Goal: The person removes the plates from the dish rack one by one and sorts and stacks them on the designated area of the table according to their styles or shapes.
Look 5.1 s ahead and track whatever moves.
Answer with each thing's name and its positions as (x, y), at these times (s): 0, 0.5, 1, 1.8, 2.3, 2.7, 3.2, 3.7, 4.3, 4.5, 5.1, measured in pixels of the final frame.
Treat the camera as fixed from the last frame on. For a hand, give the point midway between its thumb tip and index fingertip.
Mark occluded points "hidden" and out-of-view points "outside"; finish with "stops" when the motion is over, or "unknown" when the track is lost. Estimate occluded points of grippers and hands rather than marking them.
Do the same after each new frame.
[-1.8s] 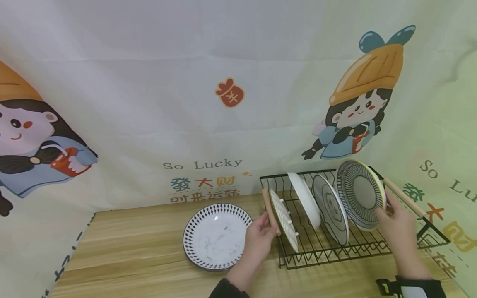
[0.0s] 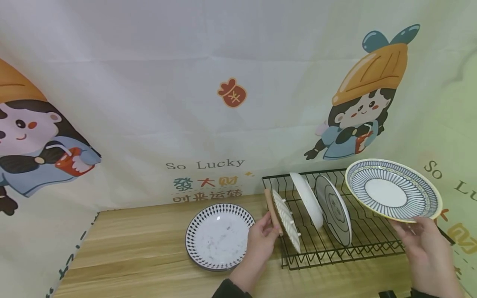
blue-striped plate with yellow rim: (391, 191) (376, 190) (361, 189) (327, 192) (316, 197) (304, 200) (284, 208) (274, 213) (269, 215) (267, 216) (255, 211)
left hand: (267, 214) (266, 214) (266, 214) (266, 214) (249, 207) (240, 196) (239, 196) (233, 205) (227, 209) (226, 210) (216, 208)

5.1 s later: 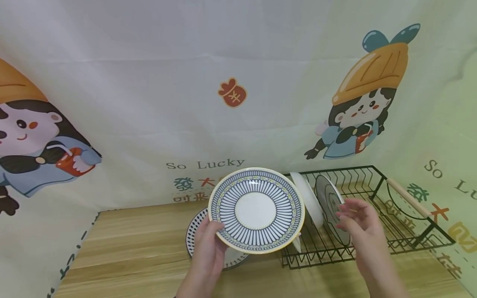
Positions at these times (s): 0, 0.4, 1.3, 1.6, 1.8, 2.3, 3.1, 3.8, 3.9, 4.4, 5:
blue-striped plate with yellow rim: (256, 210) (253, 209) (239, 211) (231, 213) (227, 215) (222, 224) (218, 232) (217, 237) stops
left hand: (217, 208) (215, 207) (202, 211) (196, 214) (192, 216) (190, 223) (189, 229) (191, 231) (191, 231) (186, 230) (182, 229)

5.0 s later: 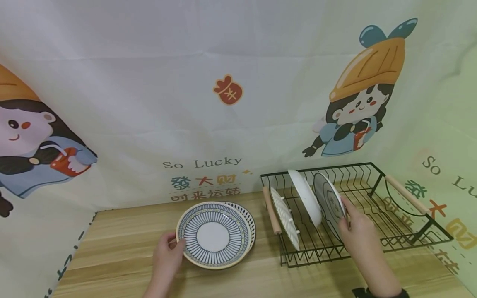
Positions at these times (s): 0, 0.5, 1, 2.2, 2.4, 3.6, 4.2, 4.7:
left hand: (179, 229) (182, 230) (183, 232) (201, 209) (218, 209) (262, 211) stops
right hand: (329, 202) (329, 202) (329, 202) (329, 202) (329, 202) (329, 202) (330, 202) (340, 197)

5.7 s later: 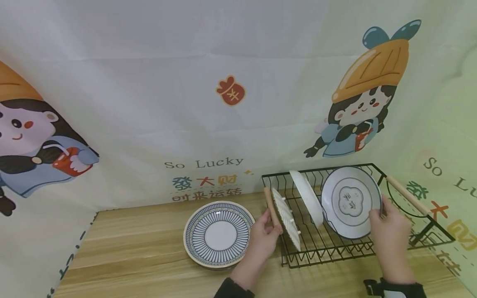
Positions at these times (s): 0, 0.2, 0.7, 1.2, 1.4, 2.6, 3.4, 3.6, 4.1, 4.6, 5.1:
blue-rimmed white plate with Chinese characters: (351, 202) (352, 202) (356, 198) (368, 191) (368, 189) hidden hidden (313, 197) (292, 202) (275, 214) (265, 217)
left hand: (266, 212) (267, 212) (267, 212) (267, 212) (267, 212) (266, 212) (261, 210) (252, 204) (240, 194) (232, 203) (223, 207)
right hand: (364, 196) (364, 197) (370, 195) (387, 200) (387, 201) unknown

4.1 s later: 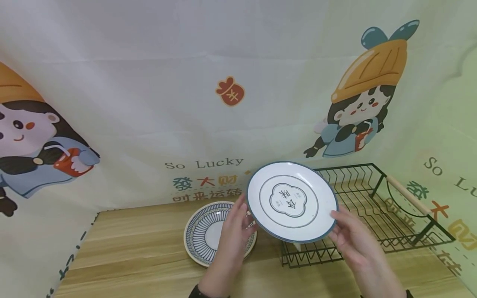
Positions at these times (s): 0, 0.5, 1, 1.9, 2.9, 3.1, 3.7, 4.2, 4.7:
blue-rimmed white plate with Chinese characters: (291, 202) (275, 214) (265, 217) (248, 222) (230, 226) (218, 230) (169, 235) (137, 245) (139, 249)
left hand: (239, 194) (232, 203) (223, 207) (207, 214) (191, 220) (181, 226) (137, 245) (117, 259) (117, 263)
right hand: (318, 203) (303, 208) (297, 210) (303, 200) stops

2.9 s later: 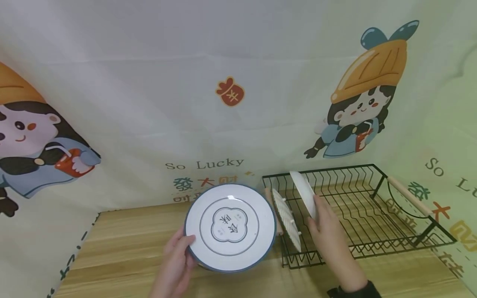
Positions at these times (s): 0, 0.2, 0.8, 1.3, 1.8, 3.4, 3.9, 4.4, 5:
blue-rimmed white plate with Chinese characters: (230, 227) (218, 230) (169, 235) (137, 245) (139, 249) hidden (144, 252) stops
left hand: (191, 221) (181, 226) (137, 246) (117, 259) (118, 263) unknown

